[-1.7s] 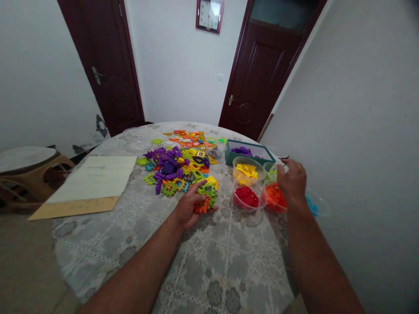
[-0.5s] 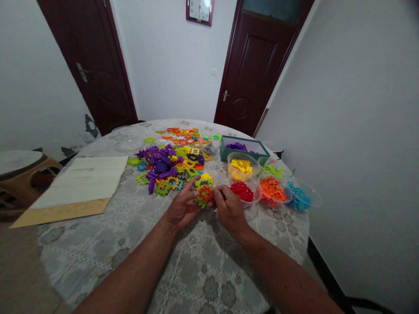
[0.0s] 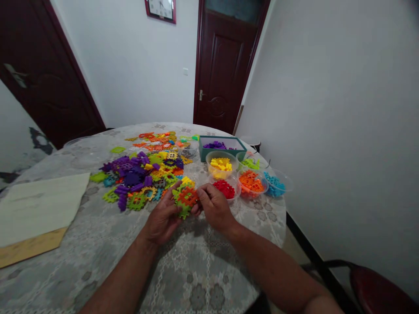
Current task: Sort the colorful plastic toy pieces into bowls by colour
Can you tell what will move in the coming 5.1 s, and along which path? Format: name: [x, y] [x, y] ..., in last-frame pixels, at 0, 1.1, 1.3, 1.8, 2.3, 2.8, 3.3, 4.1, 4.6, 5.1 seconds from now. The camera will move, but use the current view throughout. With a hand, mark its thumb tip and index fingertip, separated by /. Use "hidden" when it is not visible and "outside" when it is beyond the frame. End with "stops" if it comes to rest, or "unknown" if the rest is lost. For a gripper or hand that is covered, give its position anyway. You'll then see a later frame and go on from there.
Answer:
solid green gear piece: [184, 209] [183, 209] [181, 211] [182, 204] [246, 154] hidden hidden hidden hidden hidden
green ring piece: hidden hidden hidden hidden hidden [194, 196] [202, 185] hidden hidden hidden
left hand: [185, 208]/[181, 182] [177, 210]/[179, 184] [174, 204]/[179, 184] [178, 196]/[182, 187] [186, 203]/[184, 187] [189, 207]/[187, 186] [191, 208]/[189, 188] [186, 203]/[184, 188] [188, 206]/[188, 190] [190, 207]/[191, 190]
right hand: [197, 189]/[196, 196] [221, 183]/[217, 175] [183, 224]/[178, 205] [189, 205]/[184, 205] [251, 153]/[249, 154] [197, 196]/[196, 190] [209, 182]/[208, 182] [214, 204]/[213, 200] [210, 202]/[206, 194] [199, 213]/[190, 204]

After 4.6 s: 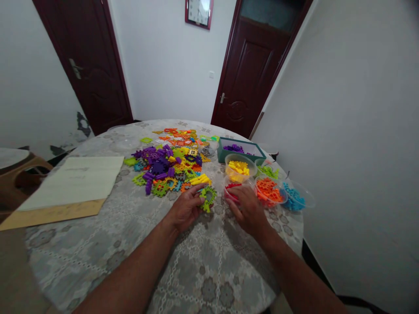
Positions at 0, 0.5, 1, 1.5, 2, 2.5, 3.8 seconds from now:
green open gear piece: [209, 194] [211, 195] [241, 180] [262, 170] hidden hidden hidden
grey gear piece: hidden hidden [210, 195] [212, 195] [216, 192] [217, 176] hidden
green square frame piece: [207, 205] [209, 207] [205, 203] [205, 203] [208, 205] [198, 193] [204, 195]
left hand: [208, 200]/[208, 185] [210, 201]/[211, 186] [207, 199]/[208, 186] [208, 201]/[208, 187] [211, 200]/[210, 187] [201, 191]/[197, 184] [200, 186]/[202, 191]
right hand: [229, 201]/[226, 193] [217, 208]/[210, 199] [247, 187]/[243, 180] [260, 169]/[257, 166] [224, 192]/[220, 184] [221, 176]/[222, 178] [212, 197]/[209, 197]

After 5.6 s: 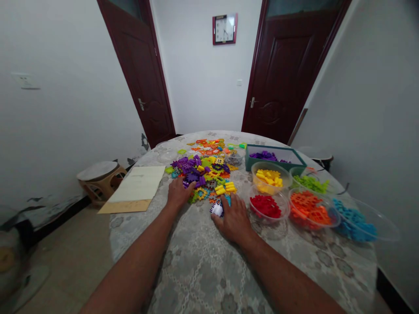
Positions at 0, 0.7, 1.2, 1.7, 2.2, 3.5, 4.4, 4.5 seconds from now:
handful of mixed purple, green and orange toy pieces: hidden [213, 203] [215, 202] [215, 202] [218, 199] [215, 198] [216, 194] [215, 193]
left hand: [194, 183]/[187, 179] [209, 187]/[202, 185] [213, 188]/[210, 186] [210, 189]/[205, 187] [216, 193]/[215, 193] [210, 204]/[212, 191] [215, 196]/[207, 193] [213, 196]/[205, 194]
right hand: [214, 215]/[222, 197] [214, 216]/[222, 197] [216, 215]/[222, 198] [220, 215]/[222, 200] [221, 214]/[221, 200] [223, 211]/[223, 202] [223, 205]/[225, 193] [223, 205]/[224, 193]

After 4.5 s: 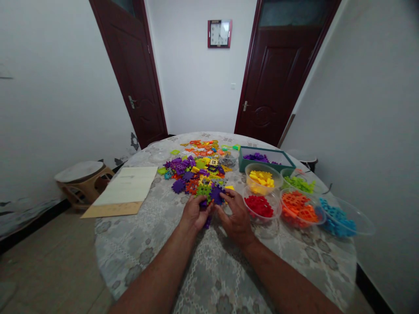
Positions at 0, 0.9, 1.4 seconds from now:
handful of mixed purple, green and orange toy pieces: [210, 194] [207, 199] [214, 204]
left hand: [208, 198]/[200, 196] [212, 197]/[208, 190] [219, 203]/[217, 192]
right hand: [218, 207]/[219, 194] [221, 206]/[218, 194] [229, 196]/[228, 191]

